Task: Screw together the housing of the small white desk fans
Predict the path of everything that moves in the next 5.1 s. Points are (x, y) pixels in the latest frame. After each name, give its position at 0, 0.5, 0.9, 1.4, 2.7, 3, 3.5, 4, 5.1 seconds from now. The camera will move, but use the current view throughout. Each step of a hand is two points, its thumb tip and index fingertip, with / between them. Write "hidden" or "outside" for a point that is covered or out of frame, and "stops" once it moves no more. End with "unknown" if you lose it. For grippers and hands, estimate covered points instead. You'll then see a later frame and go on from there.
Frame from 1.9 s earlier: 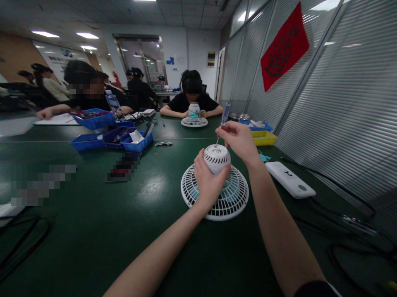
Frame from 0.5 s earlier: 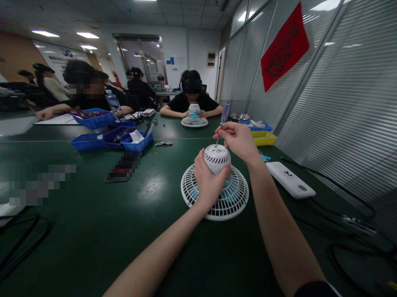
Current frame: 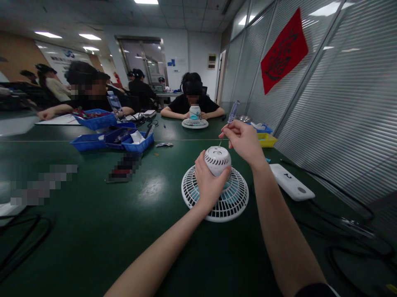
purple-handled screwdriver: (230, 122) (231, 125) (231, 125) (236, 131) (232, 140) (233, 140) (234, 141) (233, 142) (237, 142)
round light-blue cap: hidden (218, 185) (218, 185) (217, 184) (214, 150) (217, 149) stops
left hand: (226, 168)/(206, 151) (208, 154)/(207, 151) (210, 150)/(213, 154) (208, 186)/(212, 188) (205, 145)/(205, 152) (205, 150)/(208, 149) (205, 153)/(211, 151) (207, 154)/(212, 153) (205, 154)/(209, 154)
right hand: (221, 128)/(222, 133) (224, 132)/(227, 139) (225, 131)/(226, 138) (225, 133)/(223, 136) (219, 148)/(228, 146) (222, 147)/(229, 146) (223, 148)/(229, 147) (223, 149)/(228, 149) (228, 149)/(233, 148)

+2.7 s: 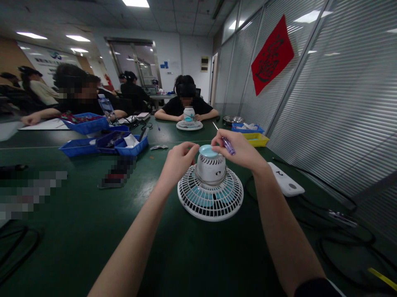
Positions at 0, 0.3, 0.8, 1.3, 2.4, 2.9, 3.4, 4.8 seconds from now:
purple-handled screwdriver: (225, 141) (226, 141) (227, 142) (226, 143) (230, 143) (231, 143) (230, 143) (217, 209)
round light-blue cap: (208, 151) (211, 150) (212, 151) (212, 152) (212, 152) (212, 152) (212, 152) (211, 114)
left hand: (199, 146)/(200, 153) (199, 151)/(203, 151) (200, 155)/(206, 152) (202, 156)/(207, 154) (200, 156)/(204, 155) (201, 156)/(204, 155) (201, 157)/(204, 154) (169, 168)/(175, 166)
right hand: (213, 149)/(222, 147) (216, 148)/(222, 147) (217, 149)/(223, 148) (217, 150)/(222, 149) (222, 150)/(226, 149) (222, 150)/(226, 149) (222, 150)/(226, 149) (206, 210)/(212, 205)

